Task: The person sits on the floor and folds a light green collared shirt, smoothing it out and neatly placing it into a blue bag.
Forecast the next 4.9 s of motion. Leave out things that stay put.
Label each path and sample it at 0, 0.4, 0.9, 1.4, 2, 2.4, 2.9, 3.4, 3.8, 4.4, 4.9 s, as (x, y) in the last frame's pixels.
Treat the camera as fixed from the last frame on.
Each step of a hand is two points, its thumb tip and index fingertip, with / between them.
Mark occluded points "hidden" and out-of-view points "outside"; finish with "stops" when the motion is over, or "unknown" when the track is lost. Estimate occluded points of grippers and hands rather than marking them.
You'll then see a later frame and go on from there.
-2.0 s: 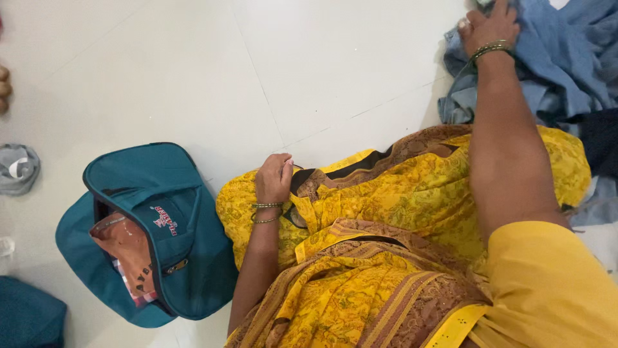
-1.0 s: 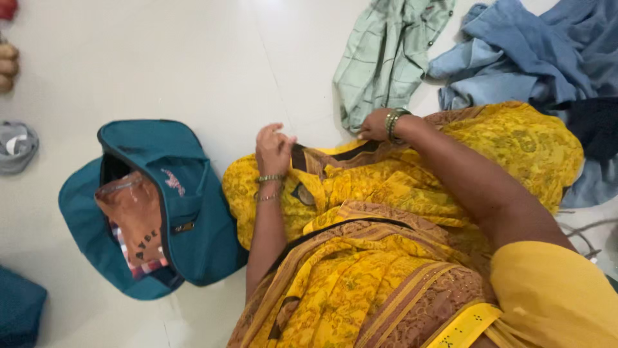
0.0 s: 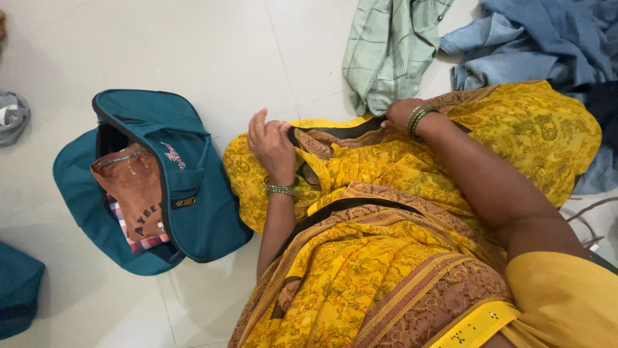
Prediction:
light green collared shirt: (392, 48) (392, 48) (392, 48) (392, 48) (380, 63) (379, 67) (353, 97) (350, 111) (329, 85) (374, 82) (363, 67)
left hand: (288, 120)/(283, 127) (272, 115)/(269, 120) (286, 117)/(276, 104) (267, 108)/(262, 95) (349, 116)/(352, 112) (364, 115)/(359, 111) (339, 108)/(346, 89) (319, 103)/(340, 87) (268, 64)/(286, 52) (263, 84)/(283, 67) (283, 21)/(275, 4)
right hand: (383, 126)/(395, 122) (383, 126)/(394, 123) (384, 127)/(394, 123) (375, 124)/(382, 118) (378, 102)/(382, 95) (383, 74)/(386, 62) (361, 121)/(350, 119) (396, 62)/(391, 46) outside (462, 20)/(462, 6) (405, 20)/(409, 10)

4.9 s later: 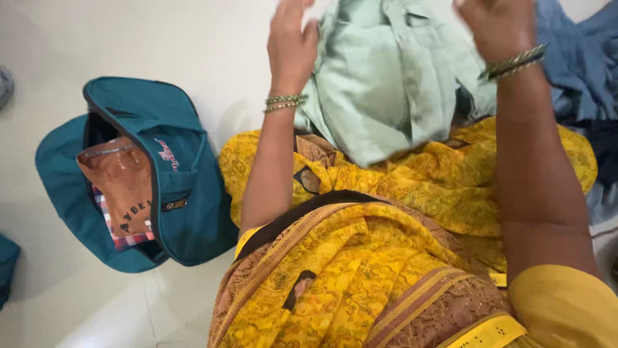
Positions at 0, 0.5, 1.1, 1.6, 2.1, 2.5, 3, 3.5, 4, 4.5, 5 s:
light green collared shirt: (388, 77) (378, 71) (383, 64) (378, 57) (367, 55) (370, 56) (371, 72) (371, 73) (370, 79) stops
left hand: (312, 24)/(306, 6) (323, 84)/(306, 77) (338, 78)/(340, 58) (326, 70)/(320, 62) (342, 103)/(334, 104) (332, 88)/(330, 81) (356, 118)/(356, 121) (365, 105)/(366, 106) (369, 119)/(364, 118) (356, 93)/(349, 96) (353, 93)/(346, 93)
right hand: (434, 34)/(438, 23) (411, 100)/(414, 83) (421, 99)/(413, 91) (413, 93)/(409, 86) (425, 63)/(424, 61) (424, 62)/(424, 57) (410, 110)/(398, 107) (395, 107)/(384, 103) (395, 124)/(389, 123) (391, 95)/(390, 90) (391, 101)/(390, 92)

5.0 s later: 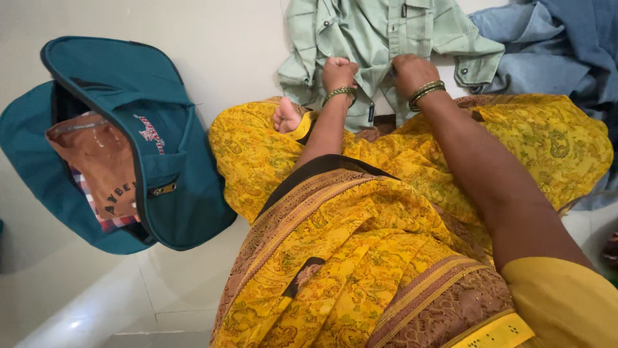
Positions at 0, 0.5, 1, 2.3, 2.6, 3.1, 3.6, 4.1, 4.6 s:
left hand: (356, 64)/(348, 63) (356, 69)/(349, 63) (367, 62)/(357, 57) (373, 61)/(371, 57) (373, 64)/(371, 62) stops
right hand: (397, 75)/(397, 65) (404, 70)/(402, 64) (392, 68)/(386, 53) (378, 72)/(380, 60) (386, 63)/(387, 56) (381, 67)/(382, 50) (385, 69)/(388, 38) (382, 67)/(386, 30) (379, 71)/(376, 39)

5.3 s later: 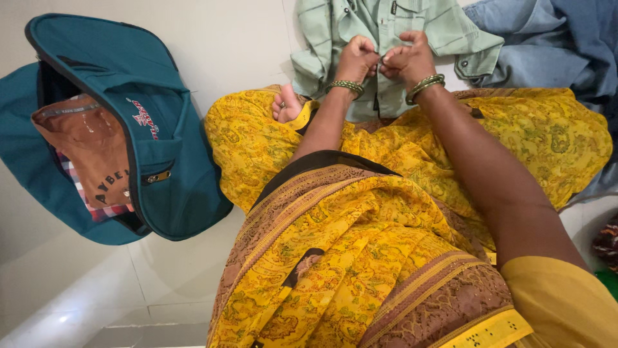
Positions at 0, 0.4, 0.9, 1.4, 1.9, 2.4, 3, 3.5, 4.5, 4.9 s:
left hand: (376, 56)/(372, 49) (367, 82)/(367, 78) (353, 69)/(344, 65) (356, 65)/(352, 77) (370, 49)/(367, 43) (372, 45)/(373, 42) stops
right hand: (386, 59)/(402, 34) (395, 73)/(389, 69) (398, 56)/(387, 41) (388, 58)/(391, 51) (391, 49)/(394, 43) (382, 51)/(384, 43) (389, 42)/(396, 20) (386, 47)/(399, 18) (386, 46)/(402, 14) (384, 47)/(404, 11)

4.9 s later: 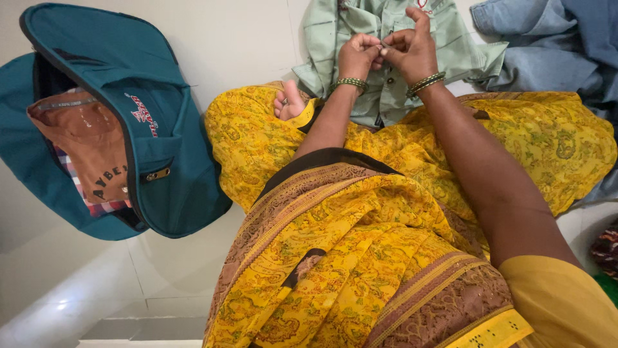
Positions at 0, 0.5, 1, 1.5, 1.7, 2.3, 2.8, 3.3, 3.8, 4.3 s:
light green collared shirt: (388, 58) (387, 58) (387, 60) (388, 60) (388, 59) (386, 56) (392, 58) (395, 60) (399, 59) (401, 57)
left hand: (379, 46)/(378, 43) (379, 50)/(377, 43) (376, 50)/(375, 43) (378, 50)/(373, 41) (382, 51)/(376, 42) (365, 50)/(357, 51) (366, 17)/(354, 9) (357, 14)/(355, 10) (357, 7)/(354, 1) (349, 9)/(341, 10)
right hand: (387, 48)/(409, 12) (389, 51)/(405, 11) (386, 57)/(396, 15) (389, 52)/(406, 21) (399, 48)/(409, 27) (406, 58)/(401, 54) (409, 44)/(406, 30) (427, 22)/(434, 2) (465, 7)/outside outside

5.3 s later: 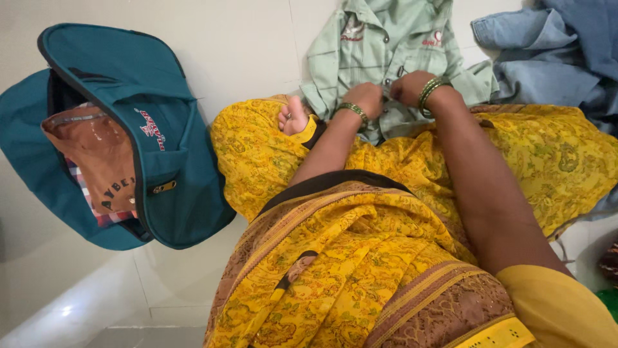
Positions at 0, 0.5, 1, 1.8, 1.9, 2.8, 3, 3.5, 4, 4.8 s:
left hand: (376, 99)/(376, 96) (385, 47)/(383, 40) (384, 49)/(381, 44) (397, 43)/(395, 40) (397, 43)/(395, 41) (395, 42)/(394, 42) (398, 43)/(396, 43) (397, 46)/(396, 45) (398, 44)/(397, 43) (389, 44)/(388, 43)
right hand: (401, 95)/(393, 93) (410, 47)/(406, 31) (410, 44)/(416, 43) (405, 47)/(424, 13) (405, 47)/(426, 12) (408, 48)/(437, 10) (408, 48)/(438, 12) (406, 47)/(435, 4) (406, 45)/(431, 2) (398, 50)/(399, 11)

